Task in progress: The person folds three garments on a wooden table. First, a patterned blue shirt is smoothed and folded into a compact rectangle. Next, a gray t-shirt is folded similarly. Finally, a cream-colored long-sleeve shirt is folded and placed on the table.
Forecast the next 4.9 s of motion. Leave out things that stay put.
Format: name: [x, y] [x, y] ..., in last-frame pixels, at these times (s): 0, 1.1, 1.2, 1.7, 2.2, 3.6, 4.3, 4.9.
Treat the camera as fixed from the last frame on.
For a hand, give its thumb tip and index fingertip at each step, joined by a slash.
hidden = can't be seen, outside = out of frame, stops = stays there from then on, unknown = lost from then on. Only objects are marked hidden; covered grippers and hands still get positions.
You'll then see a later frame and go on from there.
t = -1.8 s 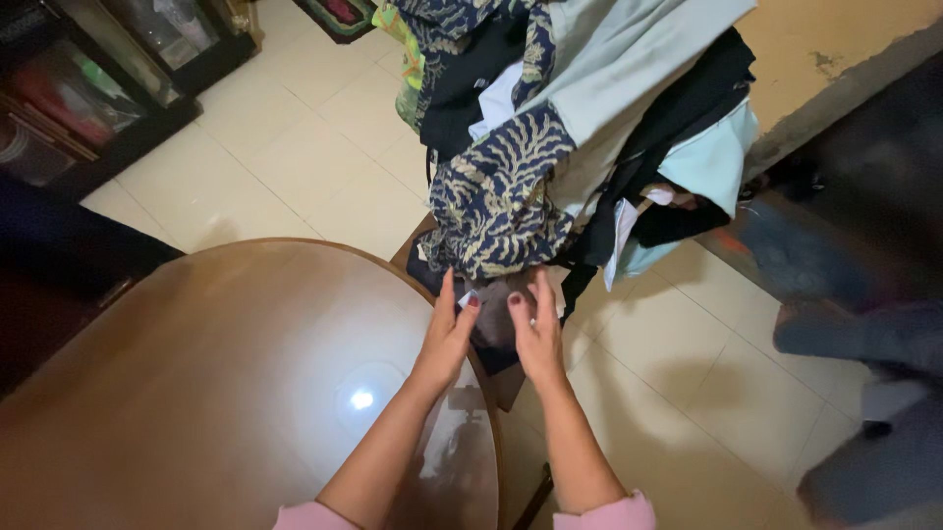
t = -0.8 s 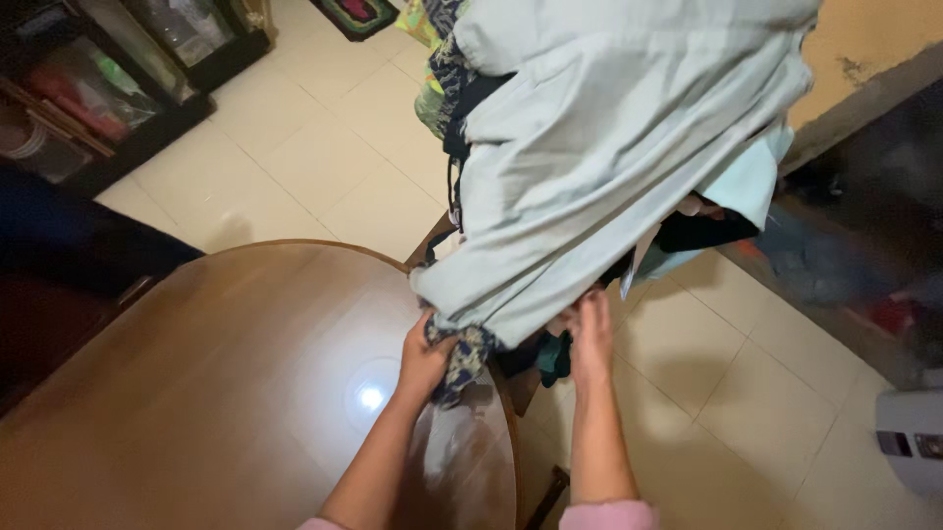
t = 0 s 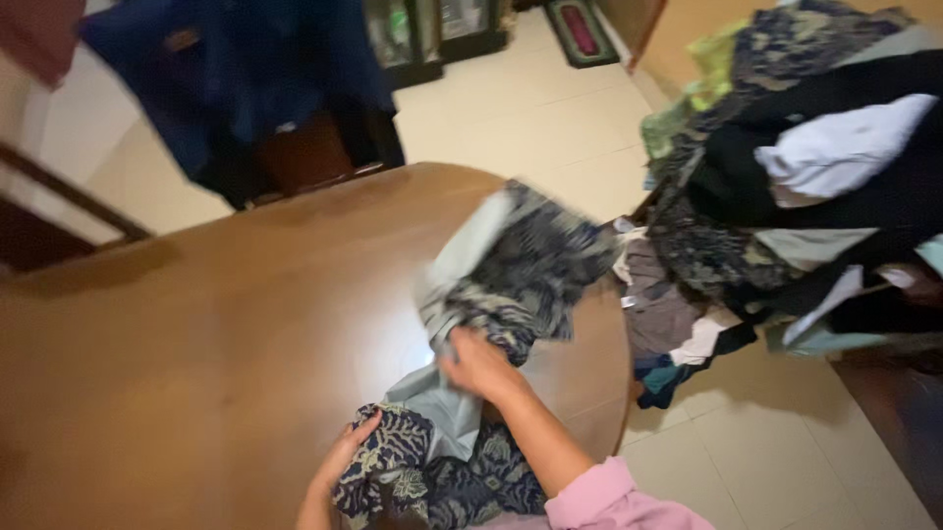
navy patterned shirt with pale blue lining: [479, 353] [273, 506] [248, 521] [290, 488] outside outside outside outside
left hand: [376, 415]/[388, 420] [257, 433]/[258, 426] [224, 431]/[205, 417] [313, 384]/[302, 371] [241, 467]/[262, 469] [131, 440]/[142, 432] [190, 485]/[207, 470] outside/[324, 529]
right hand: [449, 359]/[456, 337] [388, 397]/[381, 376] [385, 399]/[381, 375] [415, 425]/[411, 403] [367, 416]/[340, 396] [366, 357]/[354, 318] [446, 328]/[443, 298] [254, 491]/[238, 483]

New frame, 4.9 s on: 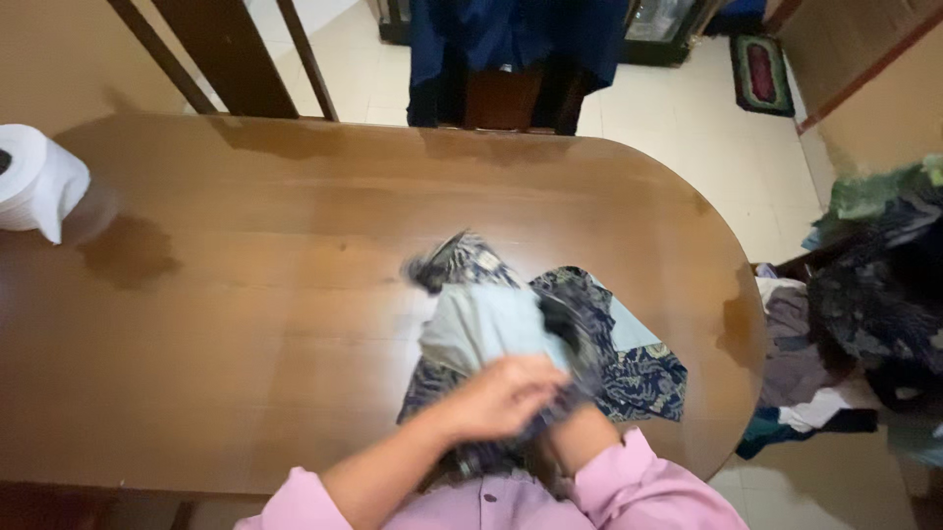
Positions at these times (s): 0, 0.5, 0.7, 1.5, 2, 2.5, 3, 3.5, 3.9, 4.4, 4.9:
navy patterned shirt with pale blue lining: [523, 346] [503, 347] [475, 349] [482, 373] [451, 353] [449, 351] [700, 259] [465, 283] [465, 290] [454, 290] [437, 308]
left hand: [547, 394]/[563, 383] [424, 288]/[428, 283] [336, 292]/[347, 279] [390, 348]/[408, 331] [326, 367]/[306, 308] [327, 189]/[339, 162] [532, 132]/[545, 106] [308, 238]/[289, 220] [356, 376]/[363, 347] [393, 367]/[409, 356] [270, 415]/[264, 421]
right hand: [468, 339]/[452, 328] [484, 325]/[479, 320] [555, 303]/[552, 300] [527, 304]/[522, 252] [561, 252]/[570, 251] [570, 425]/[565, 414] [692, 376]/[718, 352] [403, 413]/[392, 383] [536, 386]/[551, 354] [537, 373]/[534, 351] [516, 377]/[510, 356]

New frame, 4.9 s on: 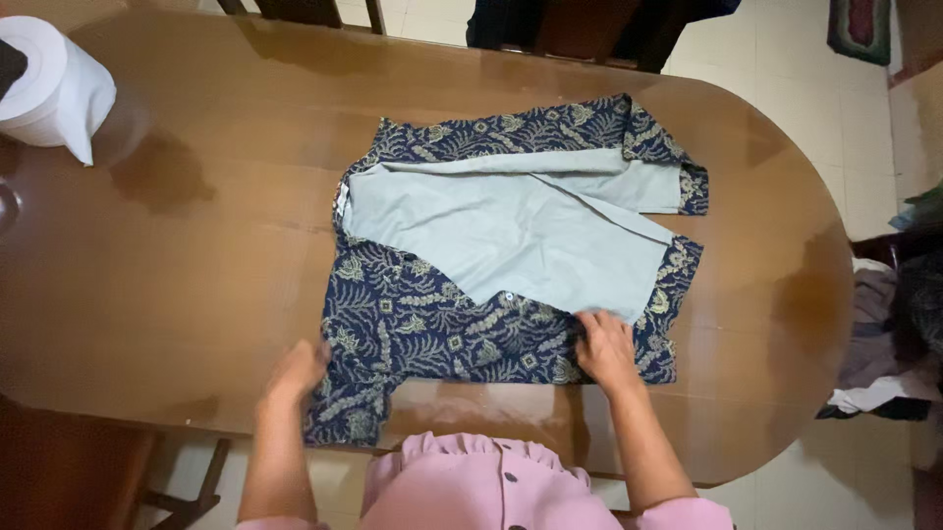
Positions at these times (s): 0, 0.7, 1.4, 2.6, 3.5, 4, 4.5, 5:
navy patterned shirt with pale blue lining: [501, 258] [487, 250] [501, 250] [522, 253] [530, 254] [538, 283] [530, 280] [520, 274]
left hand: [323, 352]/[316, 357] [292, 220]/[286, 218] [409, 358]/[392, 330] [463, 359]/[472, 339] [454, 358]/[457, 349] [474, 396]/[476, 389] [427, 225]/[427, 208] [398, 205]/[395, 188]
right hand: [583, 339]/[579, 317] [677, 262]/[680, 245] [661, 325]/[675, 317] [663, 347]/[673, 344] [640, 373]/[652, 389] [755, 385]/[746, 380] [716, 304]/[730, 296] [693, 250]/[699, 257]

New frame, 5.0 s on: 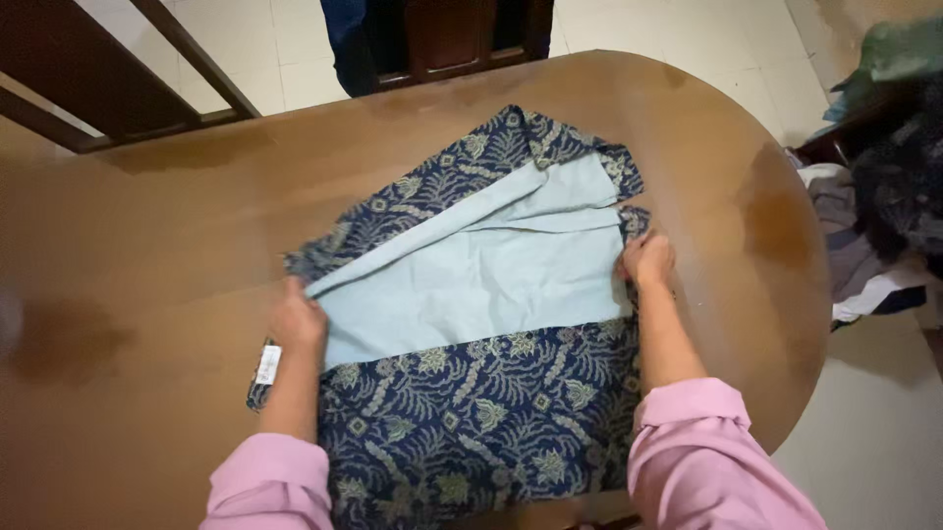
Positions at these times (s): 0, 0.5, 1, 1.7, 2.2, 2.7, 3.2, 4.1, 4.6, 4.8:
navy patterned shirt with pale blue lining: [464, 324] [450, 288] [450, 288] [440, 275] [454, 283] [454, 283] [454, 283] [454, 283] [450, 296] [455, 299]
left hand: [308, 300]/[298, 283] [442, 358]/[428, 320] [313, 414]/[284, 395] [279, 414]/[279, 417] [258, 441]/[236, 415] [351, 395]/[315, 369] [440, 411]/[414, 375] [406, 426]/[375, 397] [350, 484]/[307, 507] [359, 500]/[349, 489]
right hand: [632, 234]/[640, 239] [476, 317]/[470, 291] [634, 301]/[653, 271] [222, 362]/[231, 339] [243, 371]/[212, 348] [436, 349]/[435, 310] [658, 357]/[687, 331] [482, 398]/[474, 359] [533, 455]/[535, 412] [541, 430]/[537, 404]

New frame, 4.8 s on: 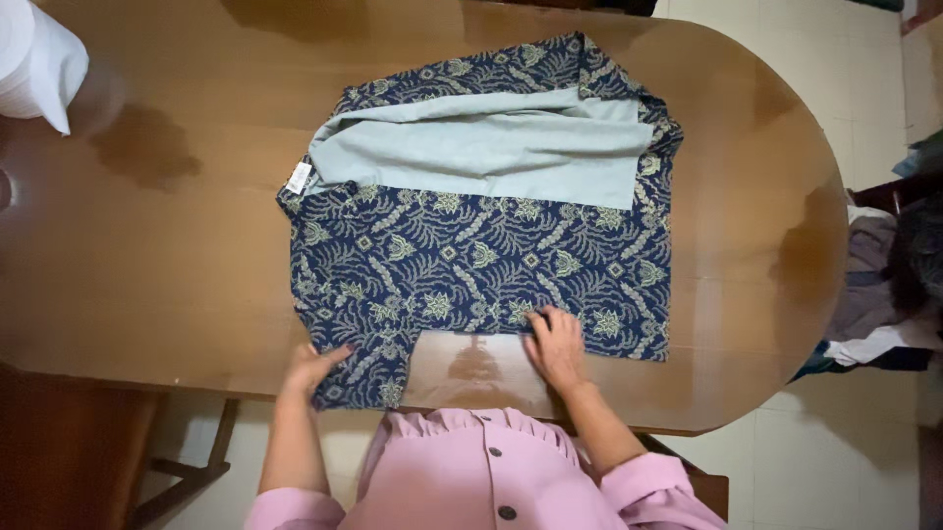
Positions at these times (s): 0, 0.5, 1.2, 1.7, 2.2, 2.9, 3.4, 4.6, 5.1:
navy patterned shirt with pale blue lining: [486, 213] [473, 188] [490, 183] [500, 189] [499, 213] [506, 208] [504, 206] [487, 189] [494, 192]
left hand: [353, 348]/[346, 341] [311, 239]/[318, 231] [312, 225]/[291, 219] [300, 219]/[295, 229] [314, 269]/[302, 272] [373, 295]/[345, 273] [361, 231]/[348, 200] [331, 218]/[378, 236] [363, 240]/[357, 253]
right hand: [528, 337]/[532, 313] [640, 292]/[643, 276] [653, 248]/[656, 249] [684, 245]/[683, 253] [684, 289]/[690, 298] [615, 288]/[648, 266] [435, 217]/[435, 202] [413, 241]/[415, 240] [435, 243]/[450, 229]

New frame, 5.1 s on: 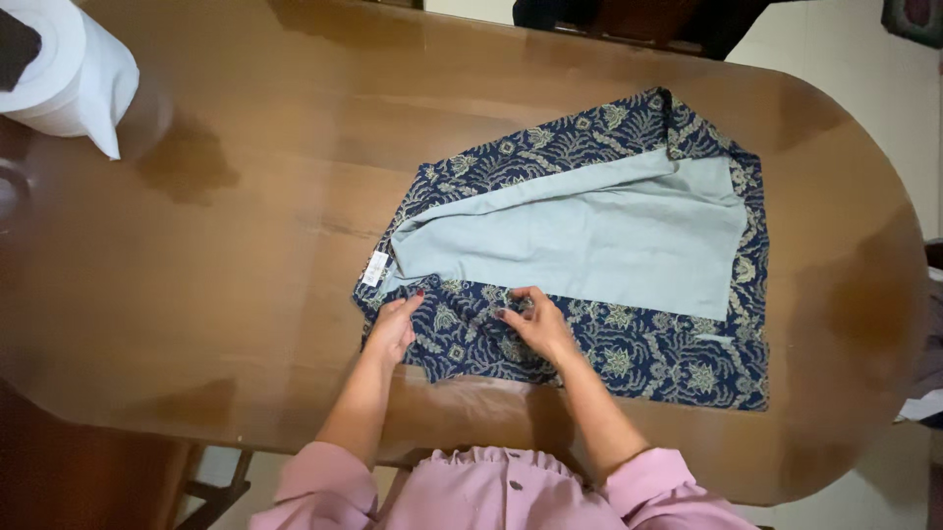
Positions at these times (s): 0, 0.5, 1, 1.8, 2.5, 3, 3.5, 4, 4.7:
navy patterned shirt with pale blue lining: [575, 265] [576, 275] [604, 281] [604, 281] [577, 260] [584, 246] [589, 302] [567, 315] [556, 297]
left hand: [419, 295]/[411, 308] [410, 292]/[389, 285] [470, 321]/[474, 288] [511, 331]/[516, 294] [450, 196]/[441, 167] [447, 197]/[443, 186] [460, 317]/[468, 309] [448, 302]/[446, 292] [437, 260]/[444, 271]
right hand: [505, 313]/[519, 295] [514, 324]/[519, 292] [487, 335]/[496, 294] [614, 350]/[641, 317] [639, 171]/[647, 148] [683, 177]/[711, 151] [708, 375]/[736, 353] [736, 376]/[737, 367] [499, 200]/[498, 175]

